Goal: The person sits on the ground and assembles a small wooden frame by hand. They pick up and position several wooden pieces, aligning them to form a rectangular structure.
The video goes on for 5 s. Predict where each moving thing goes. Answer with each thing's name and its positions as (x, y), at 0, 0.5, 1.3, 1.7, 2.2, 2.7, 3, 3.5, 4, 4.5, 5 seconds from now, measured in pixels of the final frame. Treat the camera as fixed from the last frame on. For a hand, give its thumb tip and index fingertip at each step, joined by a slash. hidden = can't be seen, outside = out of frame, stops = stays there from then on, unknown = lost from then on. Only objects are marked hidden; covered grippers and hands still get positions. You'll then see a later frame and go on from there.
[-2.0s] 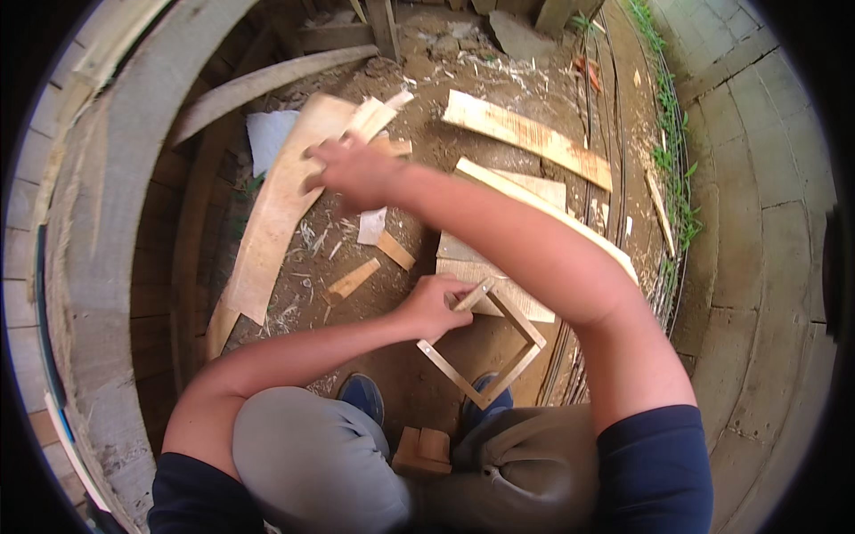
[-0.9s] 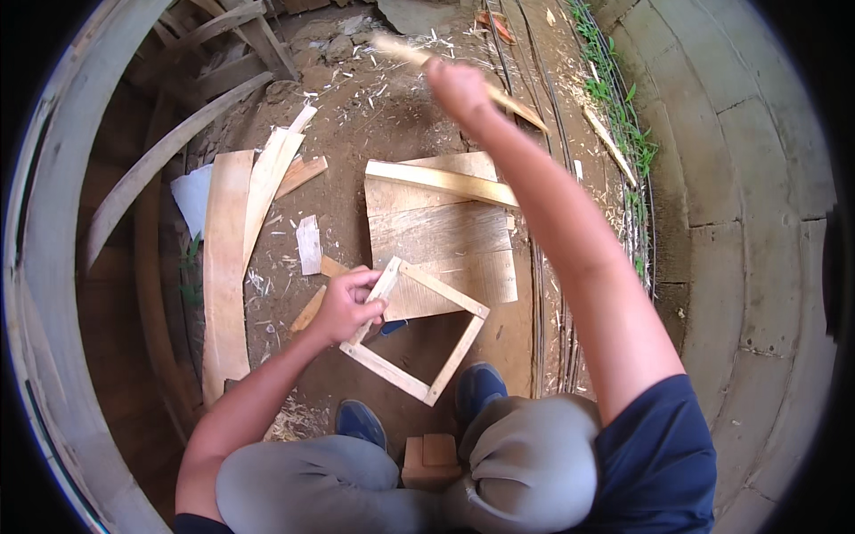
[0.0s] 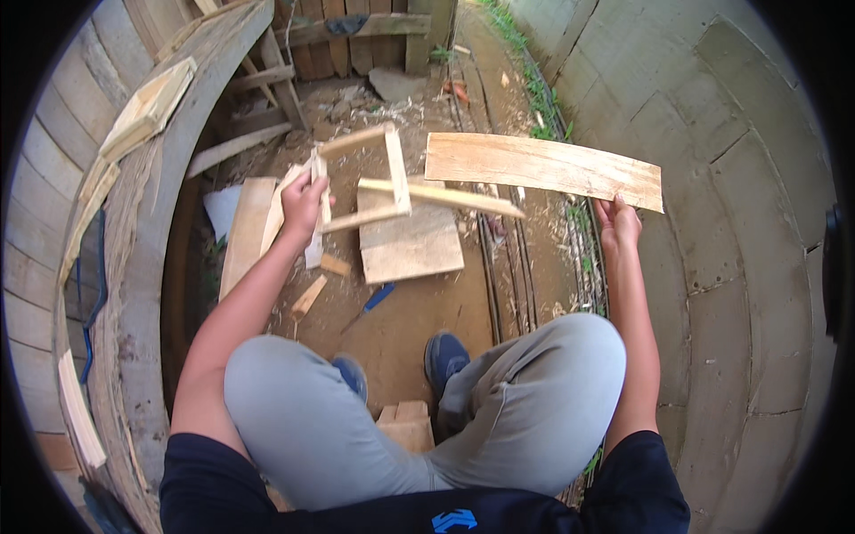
square wooden frame: (361, 178) (384, 239) (387, 257) (382, 250) (383, 255) (381, 248) (383, 249) (382, 255) stops
wide thin wooden plank: (548, 164) (460, 237) (449, 245) stops
left hand: (326, 179)/(330, 177) (355, 225)/(355, 219) (360, 246)/(355, 235) (359, 237)/(352, 228) (359, 240)/(355, 227) (358, 229)/(357, 223) (359, 229)/(360, 223) (355, 240)/(352, 223) (356, 253)/(350, 226) stops
right hand: (619, 195)/(614, 190) (524, 252)/(520, 250) (493, 276)/(478, 231) (496, 271)/(473, 232) (498, 272)/(474, 233) (500, 272)/(474, 232) (498, 272)/(474, 232) (451, 266)/(445, 217) (454, 270)/(454, 228) stops

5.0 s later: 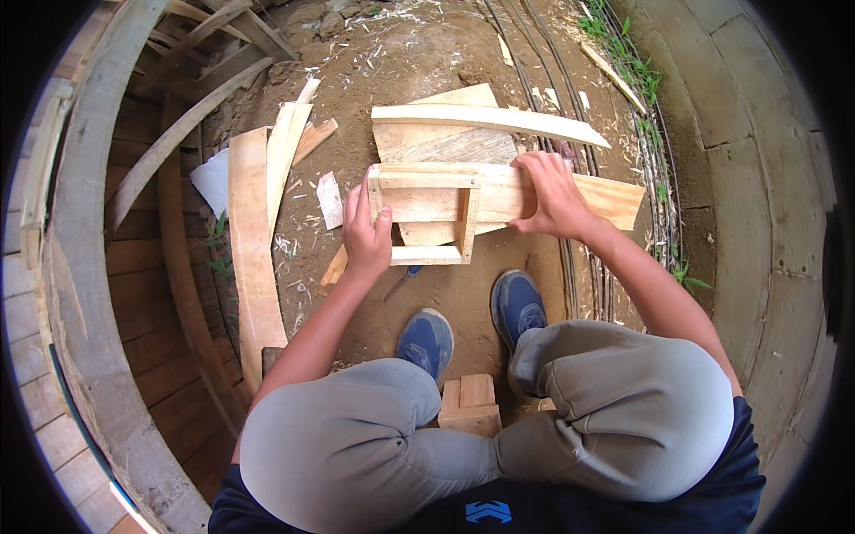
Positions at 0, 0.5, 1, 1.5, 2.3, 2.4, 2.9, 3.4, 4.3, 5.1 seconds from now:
square wooden frame: (425, 214) (425, 211) (421, 212) (420, 211) (421, 214) (421, 213) (424, 214) (424, 216) (443, 207) (440, 206)
left hand: (385, 207)/(370, 172) (385, 203)/(368, 170) (382, 205)/(367, 174) (381, 203)/(370, 175) (381, 205)/(371, 179) (382, 205)/(372, 179) (384, 206)/(373, 177) (385, 209)/(374, 181) (405, 197)/(395, 181) (400, 187)/(388, 179)
right hand: (522, 219)/(519, 162) (521, 220)/(518, 162) (520, 221)/(505, 162) (520, 220)/(502, 158) (522, 222)/(502, 160) (523, 223)/(503, 160) (524, 225)/(505, 162) (524, 224)/(505, 164) (536, 216)/(510, 157) (470, 167)/(462, 154)

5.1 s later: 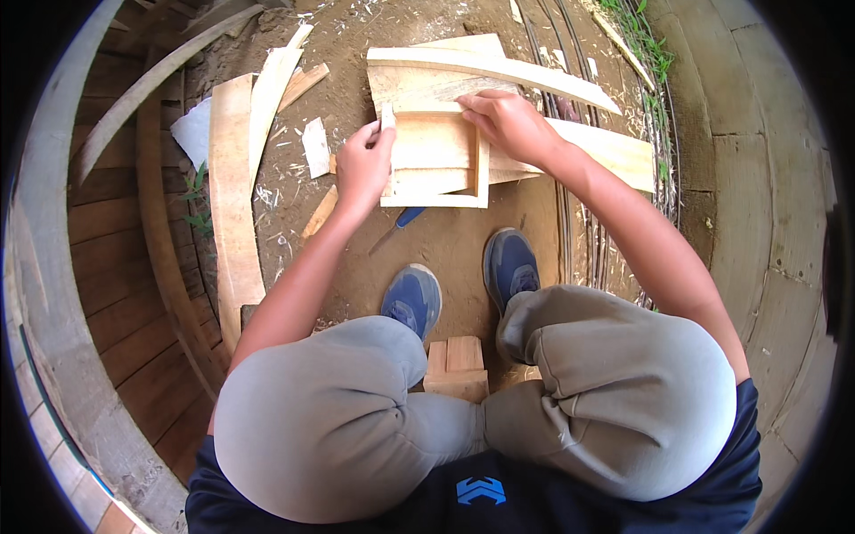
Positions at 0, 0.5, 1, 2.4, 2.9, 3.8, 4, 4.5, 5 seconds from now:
long tapered wooden stick: (498, 67) (498, 67) (498, 67) (546, 137) (557, 94) (505, 65) stops
left hand: (393, 132)/(379, 125) (390, 129)/(390, 128) (390, 131)/(386, 127) (399, 120)/(401, 129) (393, 106)/(398, 122) (389, 123)/(394, 126) (387, 123)/(390, 118) stops
right hand: (470, 114)/(462, 101) (469, 111)/(459, 97) (559, 99)/(532, 45) (573, 218)/(577, 196) (582, 205)/(593, 176) (475, 114)/(469, 92) (472, 113)/(473, 99) (467, 114)/(475, 114) (465, 114)/(476, 112)

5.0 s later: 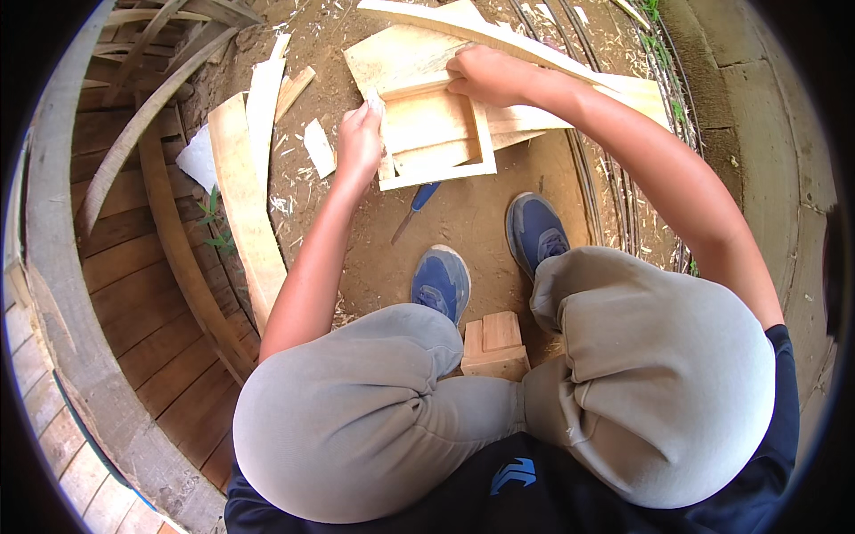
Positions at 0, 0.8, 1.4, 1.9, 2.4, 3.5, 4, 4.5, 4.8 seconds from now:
long tapered wooden stick: (494, 35) (494, 35) (494, 35) (494, 35) (494, 35) (494, 35) (488, 35) (485, 30) (476, 20)
left hand: (376, 104)/(379, 106) (375, 109)/(378, 107) (376, 109)/(378, 110) (406, 148)/(402, 153) (410, 151)/(396, 138) (390, 163)/(374, 149) (394, 162)/(377, 145) (398, 161)/(383, 141) (397, 160)/(384, 139)
right hand: (455, 85)/(467, 81) (454, 87)/(464, 81) (457, 83)/(469, 76) (467, 79)/(483, 74) (463, 83)/(468, 74) (452, 88)/(461, 82) (471, 59)/(465, 24) (550, 69)/(539, 31) (545, 50)/(544, 28)

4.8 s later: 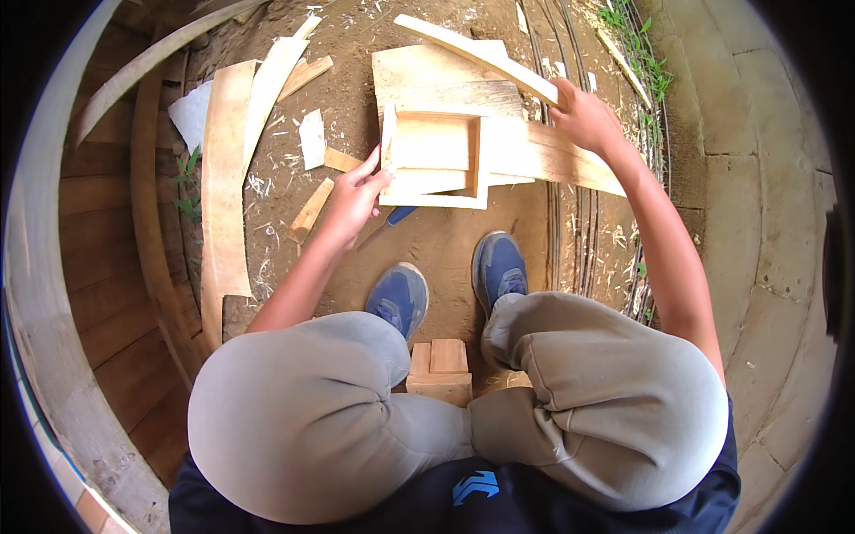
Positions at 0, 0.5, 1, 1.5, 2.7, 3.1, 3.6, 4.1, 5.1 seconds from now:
long tapered wooden stick: (498, 61) (542, 147) (759, 155) (725, 123) (482, 67) (475, 91) (515, 38) (502, 57) (527, 132)
left hand: (391, 171)/(382, 149) (397, 167)/(387, 144) (397, 166)/(387, 145) (399, 164)/(390, 143) (403, 174)/(387, 164) (402, 175)/(394, 168) (335, 154)/(325, 168) (293, 170)/(284, 194) (391, 171)/(372, 188)
right hand: (555, 108)/(560, 88) (568, 239)/(579, 229) (656, 214)/(655, 202) (603, 219)/(609, 224) (546, 169)/(562, 182) (535, 194)/(551, 195) (575, 185)/(593, 178) (542, 197)/(566, 197) (569, 224)/(585, 232)

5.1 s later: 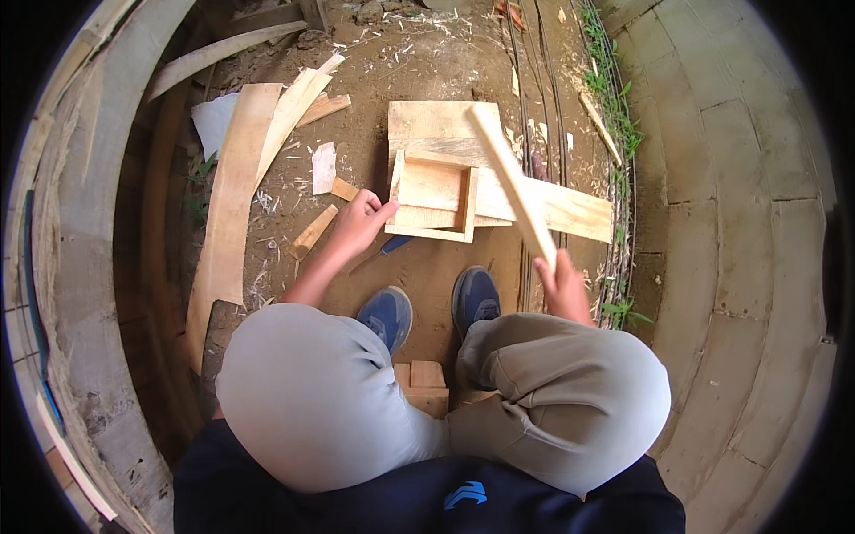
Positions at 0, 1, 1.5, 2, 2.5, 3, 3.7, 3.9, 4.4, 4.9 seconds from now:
long tapered wooden stick: (513, 183) (475, 136) stops
blue-handled knife: (383, 250) (383, 250) (383, 250) (383, 250) (383, 250) (392, 247) (394, 268) (398, 267) (368, 265) (376, 207)
left hand: (398, 203)/(379, 216) (397, 214)/(375, 221) (395, 212)/(374, 221) (396, 213)/(374, 221) (370, 209)/(366, 218) (406, 249)/(395, 228) (399, 284)/(395, 259) (396, 282)/(393, 262) (370, 273)/(373, 258) (396, 205)/(384, 190)
right hand: (543, 260)/(556, 268) (492, 218)/(499, 170) (516, 224)/(518, 170) (514, 223)/(521, 173) (512, 213)/(520, 176) (516, 247)/(513, 235) (520, 153)/(512, 146) (515, 151)/(514, 124) (503, 152)/(507, 135) (463, 213)/(484, 230)

